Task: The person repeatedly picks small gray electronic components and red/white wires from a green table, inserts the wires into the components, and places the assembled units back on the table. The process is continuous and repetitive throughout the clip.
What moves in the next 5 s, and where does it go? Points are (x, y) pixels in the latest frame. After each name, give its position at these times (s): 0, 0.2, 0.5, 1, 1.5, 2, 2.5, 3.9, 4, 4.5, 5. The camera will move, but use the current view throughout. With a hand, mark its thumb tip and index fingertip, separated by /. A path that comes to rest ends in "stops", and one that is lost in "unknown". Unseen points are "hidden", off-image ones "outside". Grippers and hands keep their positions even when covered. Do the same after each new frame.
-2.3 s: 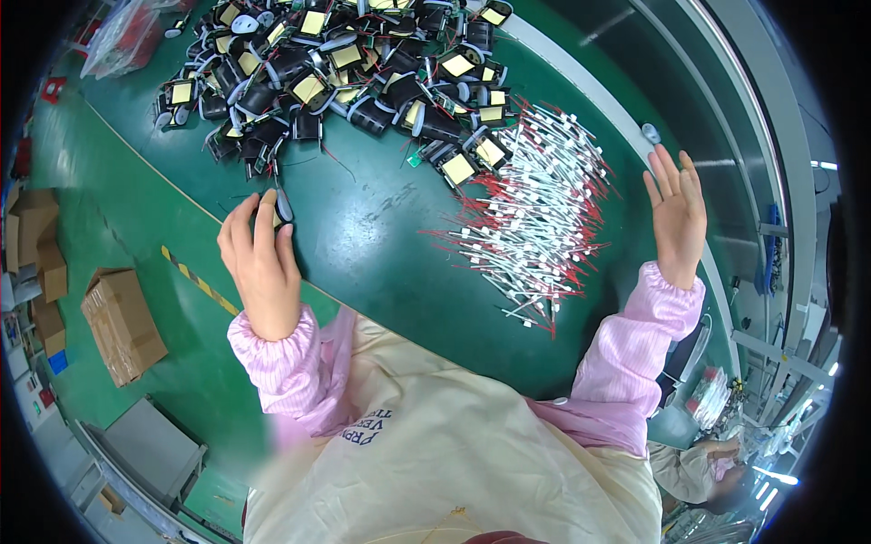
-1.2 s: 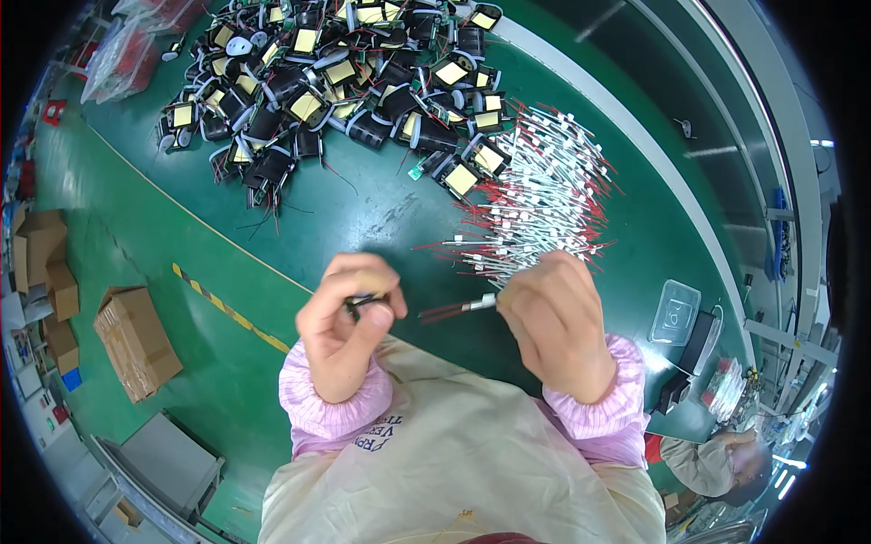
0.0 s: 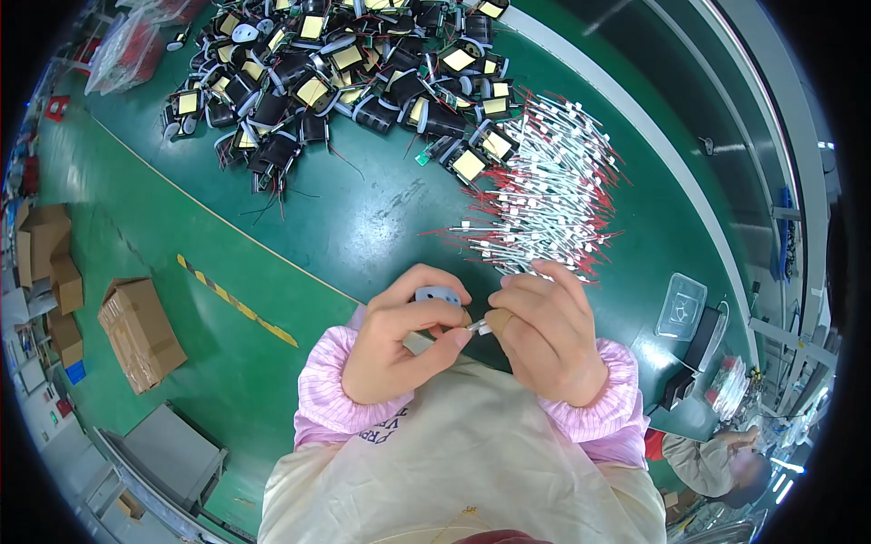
black component with gray cap: (437, 299) (426, 292) (431, 293) (418, 295) (433, 307) (429, 313) (422, 317) (408, 318) (426, 328) (439, 339) (446, 340)
white tube with red wires: (482, 326) (482, 320) (481, 323) (507, 321) (534, 316) (535, 330) (556, 309) (548, 313) (546, 316) (540, 341) (535, 339)
left hand: (463, 336)/(464, 325) (456, 327)/(455, 317) (456, 326)/(460, 318) (438, 328)/(447, 324) (459, 338)/(474, 327) (459, 340)/(466, 336) (457, 341)/(472, 326) (439, 331)/(417, 280) (448, 334)/(415, 268) (454, 327)/(395, 267) (460, 319)/(403, 283)
right hand: (498, 329)/(495, 314) (504, 325)/(499, 312) (497, 330)/(496, 318) (524, 321)/(529, 308) (472, 342)/(477, 320) (481, 351)/(482, 333) (497, 332)/(504, 323) (491, 332)/(494, 316) (485, 334)/(490, 319) (478, 340)/(489, 330) (481, 335)/(493, 330)

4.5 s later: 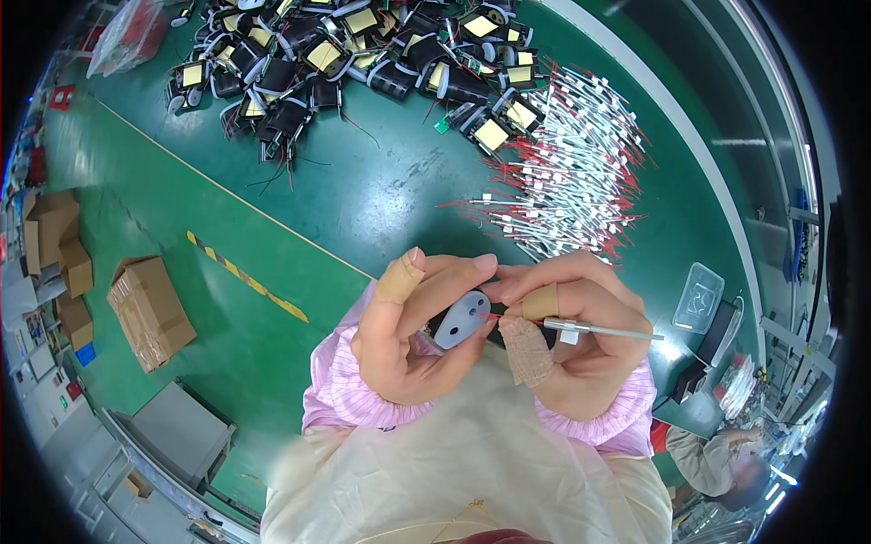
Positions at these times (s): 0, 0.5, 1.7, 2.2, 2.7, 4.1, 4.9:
black component with gray cap: (459, 320) (466, 321) (458, 331) (461, 330) (465, 328) (464, 331) (469, 343)
white tube with red wires: (568, 326) (562, 324) (558, 339) (553, 339) (555, 344) (559, 340) (553, 376)
left hand: (474, 306)/(414, 238) (480, 298)/(422, 257) (474, 311)/(403, 279) (481, 310)/(408, 280) (482, 312)/(418, 277) (477, 313)/(423, 280) (492, 338)/(426, 306)
right hand: (500, 322)/(513, 312) (504, 317)/(518, 312) (493, 328)/(511, 322) (494, 324)/(513, 325) (501, 323)/(522, 317) (497, 334)/(510, 320) (496, 340)/(522, 340)

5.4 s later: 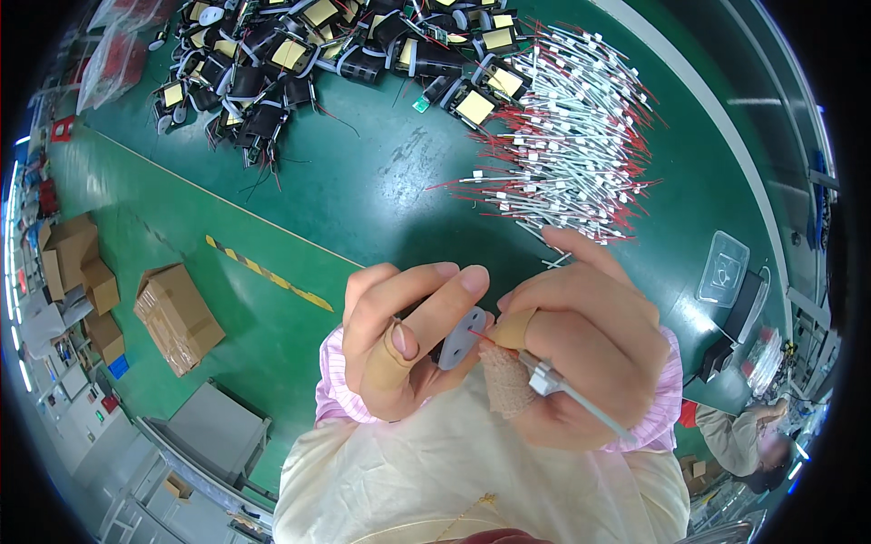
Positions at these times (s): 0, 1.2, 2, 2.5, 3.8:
black component with gray cap: (460, 337) (461, 355) (396, 369) (413, 365) (723, 224)
white tube with red wires: (547, 374) (549, 377) (483, 363) (456, 358) (746, 265)
left hand: (496, 315)/(404, 321) (493, 311)/(409, 297) (487, 308)/(492, 269) (480, 321)/(474, 266) (495, 170)/(500, 123)
right hand: (496, 331)/(513, 339) (501, 333)/(523, 342) (511, 322)/(502, 303) (503, 298)/(513, 284) (647, 218)/(637, 233)

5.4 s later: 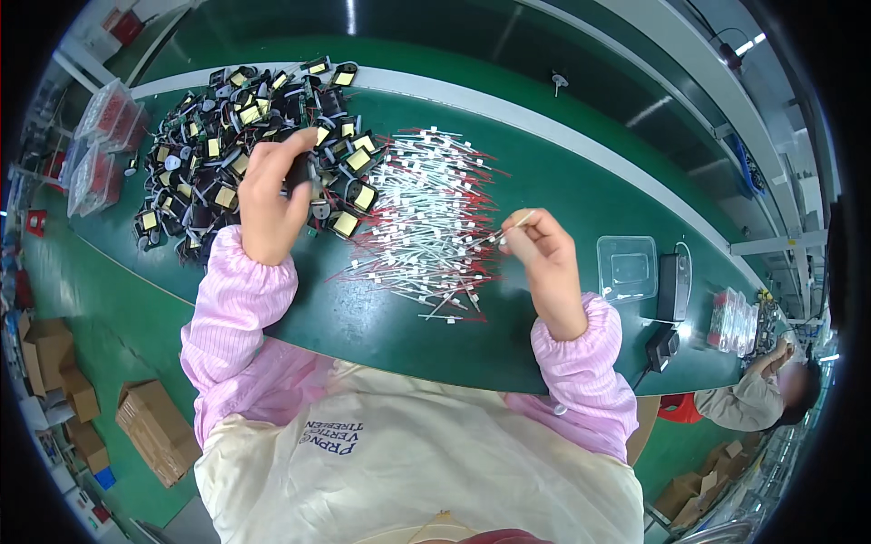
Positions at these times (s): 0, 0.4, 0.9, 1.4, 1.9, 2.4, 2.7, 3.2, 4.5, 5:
black component with gray cap: (297, 171) (357, 210) (431, 237) (430, 244) (419, 241) (424, 257) (428, 240) (404, 218) (426, 258) (446, 263)
white tube with red wires: (498, 235) (530, 253) (480, 271) (477, 273) (491, 258) (508, 256) (526, 248) (536, 250) (514, 256) (517, 263)
left hand: (295, 169)/(306, 138) (368, 258)/(375, 187) (464, 289)/(461, 277) (458, 290)/(467, 276) (445, 271)/(455, 267) (440, 261)/(456, 242) (448, 252)/(455, 214) (425, 225)/(430, 203) (452, 266)/(461, 254) (450, 262)/(460, 209)
right hand: (506, 235)/(504, 228) (537, 254)/(535, 242) (484, 274)/(488, 264) (478, 273)/(480, 265) (487, 265)/(496, 243) (471, 266)/(476, 256) (488, 257)/(493, 245) (496, 258)/(500, 245) (477, 266)/(482, 252) (479, 264)/(483, 249)

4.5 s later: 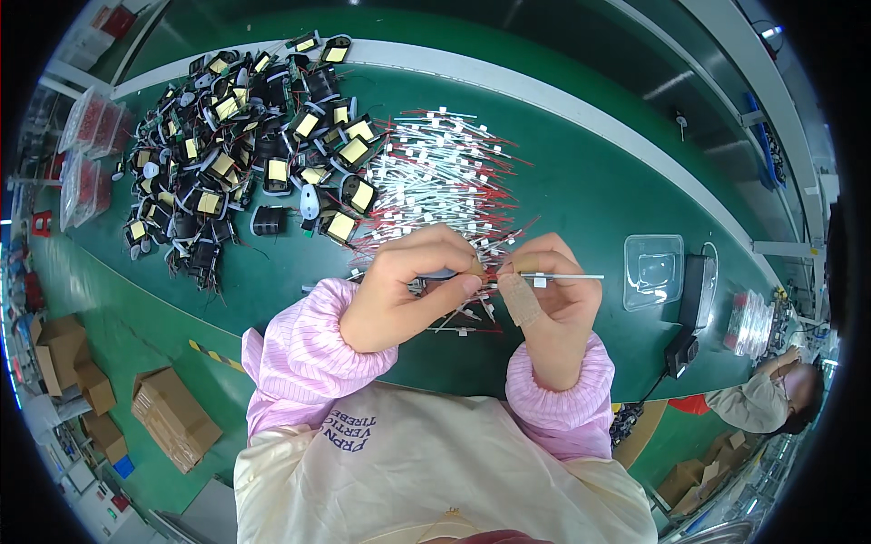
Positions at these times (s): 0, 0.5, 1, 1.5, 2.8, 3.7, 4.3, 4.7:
black component with gray cap: (435, 276) (459, 283) (451, 289) (454, 293) (443, 293) (431, 281) (434, 281) (446, 230)
white tube with red wires: (539, 276) (543, 290) (530, 316) (520, 322) (488, 281) (475, 271) (480, 274) (494, 236)
left hand: (466, 285)/(477, 271) (464, 277)/(477, 224) (466, 282)/(463, 218) (470, 285)/(461, 221) (464, 331)/(481, 274) (453, 303)/(471, 263) (458, 297)/(474, 261) (438, 242)/(437, 184)
right hand: (495, 286)/(503, 272) (498, 288)/(504, 272) (487, 304)/(499, 294) (482, 307)/(496, 298) (489, 314)/(505, 269) (491, 282)/(489, 269) (487, 284)/(491, 277) (507, 228)/(505, 231)

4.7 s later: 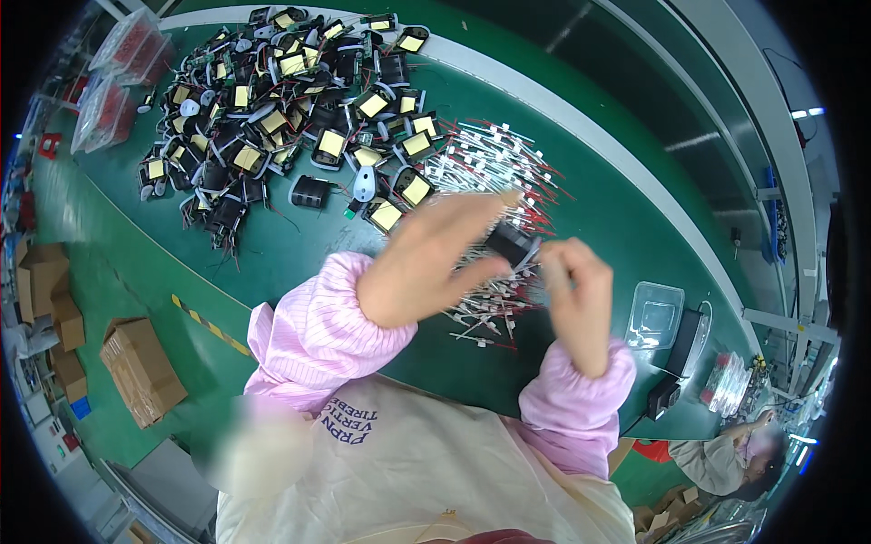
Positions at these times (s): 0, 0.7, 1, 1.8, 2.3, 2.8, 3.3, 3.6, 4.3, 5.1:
black component with gray cap: (512, 245) (654, 136) stops
white tube with red wires: (540, 258) (656, 161) stops
black component with gray cap: (363, 185) (358, 155) (398, 188) (463, 241) (473, 288) (465, 290) (459, 282) (459, 286) (490, 284) (490, 288)
white tube with red wires: hidden hidden (541, 248) (568, 299) (545, 310) (511, 309) (547, 296) (547, 301) (568, 321) (544, 324)
left hand: (489, 254)/(505, 199) (365, 161)/(357, 133) (420, 200)/(398, 159) (473, 240)/(500, 200) (496, 327)/(512, 309) (483, 315)/(496, 309) (481, 302)/(493, 298) (484, 304)/(494, 297) (482, 292)/(506, 218) (467, 300)/(506, 212)
right hand: (548, 254)/(544, 256) (558, 270)/(556, 267) (555, 285)/(549, 254) (567, 303)/(575, 296) (551, 307)/(554, 293) (507, 311)/(524, 306) (500, 309)/(512, 291) (501, 306)/(509, 296) (524, 304)/(536, 294) (509, 306)/(527, 299)

